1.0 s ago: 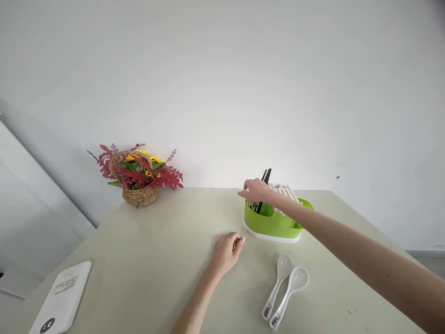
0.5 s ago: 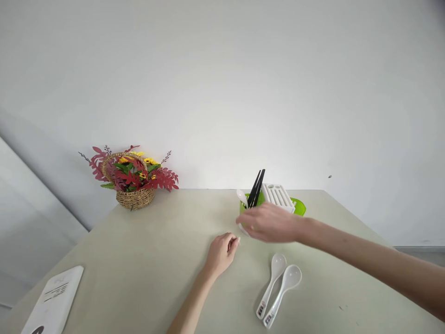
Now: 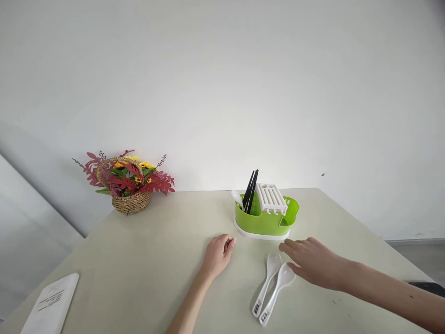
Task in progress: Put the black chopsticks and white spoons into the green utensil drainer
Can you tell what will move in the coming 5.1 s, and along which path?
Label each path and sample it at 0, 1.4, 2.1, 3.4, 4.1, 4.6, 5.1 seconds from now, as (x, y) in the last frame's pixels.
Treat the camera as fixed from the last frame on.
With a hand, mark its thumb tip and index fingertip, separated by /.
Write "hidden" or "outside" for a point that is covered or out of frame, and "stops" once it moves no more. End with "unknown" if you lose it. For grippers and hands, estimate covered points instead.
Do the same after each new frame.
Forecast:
white soup spoon: (278, 289) (282, 289) (252, 185) (235, 197) (236, 203) stops
right hand: (290, 261)/(285, 259) (284, 264)/(296, 270) (269, 171)/(263, 172) (246, 204)/(240, 204) (238, 208)/(239, 201) (266, 244)/(271, 254) (274, 261)/(275, 260)

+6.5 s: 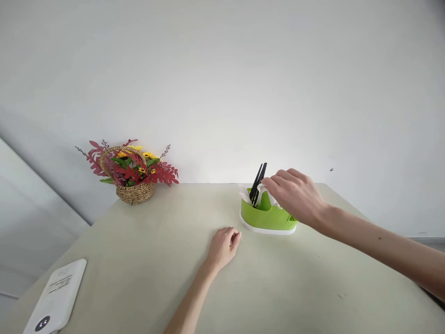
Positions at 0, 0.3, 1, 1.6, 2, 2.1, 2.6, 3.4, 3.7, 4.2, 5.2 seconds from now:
green utensil drainer: (270, 214) (270, 214) (270, 214) (272, 212) (289, 203) (295, 201) (320, 198) (325, 196) stops
white soup spoon: (260, 193) (256, 201) (255, 206) (317, 190) stops
right hand: (285, 189)/(269, 190) (273, 201)/(261, 202) (258, 208)/(254, 198) (268, 210)/(267, 179) (285, 201)/(285, 173) (292, 199)/(292, 172) (321, 193)/(322, 171) (285, 233)/(279, 235) (278, 231)/(273, 233) (278, 234)/(274, 235) (277, 234)/(272, 236)

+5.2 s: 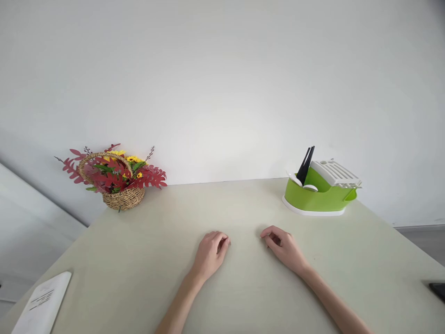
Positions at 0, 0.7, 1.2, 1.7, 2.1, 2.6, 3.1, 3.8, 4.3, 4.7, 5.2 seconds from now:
green utensil drainer: (321, 194) (321, 194) (321, 194) (321, 194) (321, 194) (321, 194) (321, 194) (321, 194) (317, 193) (304, 196) (258, 213)
right hand: (267, 238)/(262, 239) (267, 237)/(263, 239) (266, 236)/(262, 239) (267, 237)/(262, 239) (266, 237)/(262, 239) (266, 237)/(262, 239) (266, 237)/(262, 239) (296, 220)/(308, 209) (320, 212)/(340, 196) (313, 222)/(324, 201) (280, 245)/(276, 217)

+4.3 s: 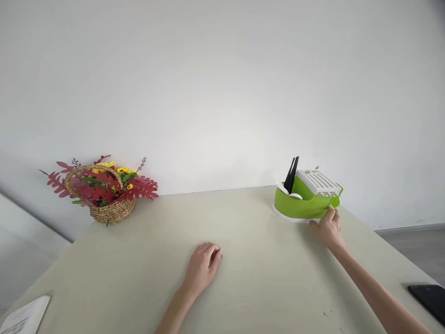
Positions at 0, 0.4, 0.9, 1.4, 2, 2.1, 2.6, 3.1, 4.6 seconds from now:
green utensil drainer: (306, 201) (293, 205) (249, 224) (238, 230) stops
bunch of black chopsticks: (291, 175) (291, 175) (291, 175) (291, 175) (291, 175) (291, 175) (291, 175) (291, 175) (219, 209)
left hand: (220, 250)/(220, 259) (220, 251)/(220, 259) (220, 252)/(220, 260) (217, 256)/(212, 271) (221, 256)/(214, 273) (221, 256)/(214, 273) (221, 258)/(215, 273) (221, 259)/(215, 273) (231, 185)/(228, 193)
right hand: (310, 220)/(327, 203) (303, 230)/(312, 209) (272, 256)/(267, 227) (258, 271)/(250, 239) (258, 263)/(251, 239) (258, 262)/(251, 240) (258, 261)/(251, 242) (258, 261)/(254, 241) (252, 270)/(246, 270)

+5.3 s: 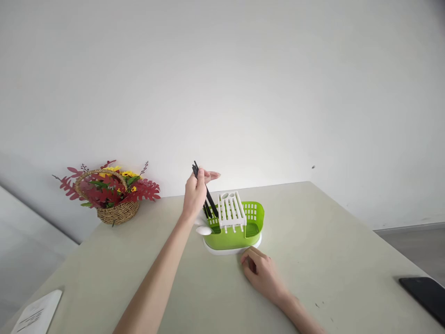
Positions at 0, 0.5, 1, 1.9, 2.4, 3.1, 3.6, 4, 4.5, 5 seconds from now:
bunch of black chopsticks: (205, 192) (95, 207) (120, 242) (133, 261) (111, 306) (109, 312) (107, 313) (119, 298) stops
left hand: (204, 165)/(209, 178) (81, 182)/(110, 193) unknown

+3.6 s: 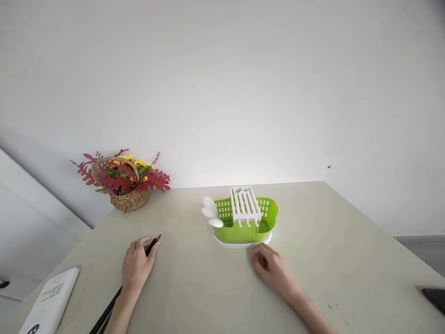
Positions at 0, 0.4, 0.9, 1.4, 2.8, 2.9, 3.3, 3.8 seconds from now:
bunch of black chopsticks: (120, 291) (135, 279) stops
white soup spoon: (210, 213) (210, 213) hidden hidden hidden hidden hidden (222, 214)
white soup spoon: (216, 223) (216, 223) (215, 222) (214, 221) (217, 210) (217, 210) stops
white soup spoon: (210, 204) (210, 204) hidden hidden hidden hidden hidden (226, 216)
left hand: (158, 242)/(151, 241) (185, 223)/(179, 212) (227, 205)/(229, 206) (224, 218)/(227, 211) (225, 206)/(222, 211) (225, 205)/(223, 210) (225, 199)/(222, 207) (223, 191)/(221, 201)

